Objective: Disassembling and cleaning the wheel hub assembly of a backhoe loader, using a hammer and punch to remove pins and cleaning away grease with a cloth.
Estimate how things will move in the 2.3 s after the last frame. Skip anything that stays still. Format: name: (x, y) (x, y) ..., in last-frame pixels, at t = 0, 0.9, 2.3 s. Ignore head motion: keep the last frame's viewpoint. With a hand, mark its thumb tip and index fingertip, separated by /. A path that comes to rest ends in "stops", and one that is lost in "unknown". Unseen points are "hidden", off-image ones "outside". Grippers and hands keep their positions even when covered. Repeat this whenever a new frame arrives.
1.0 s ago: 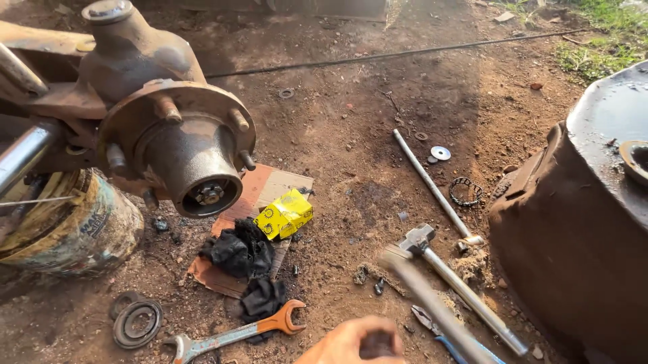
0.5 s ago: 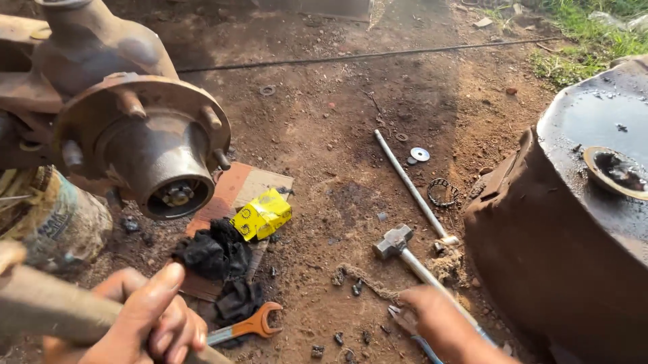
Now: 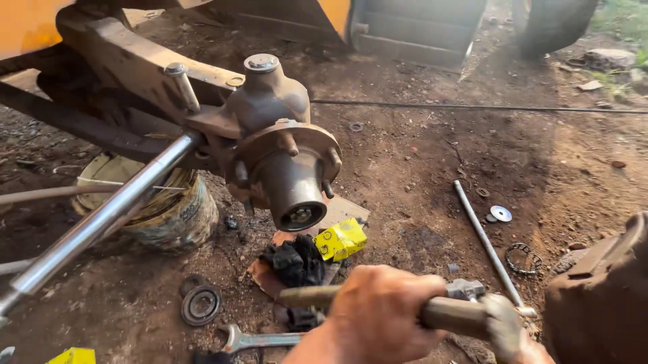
steel punch with mushroomed head: (405, 306) (452, 243) (419, 236)
metal-handled sledge hammer: (535, 307) (630, 234) (641, 231)
left hand: (440, 319)/(444, 304) (505, 227)/(471, 235) (459, 233)/(434, 231)

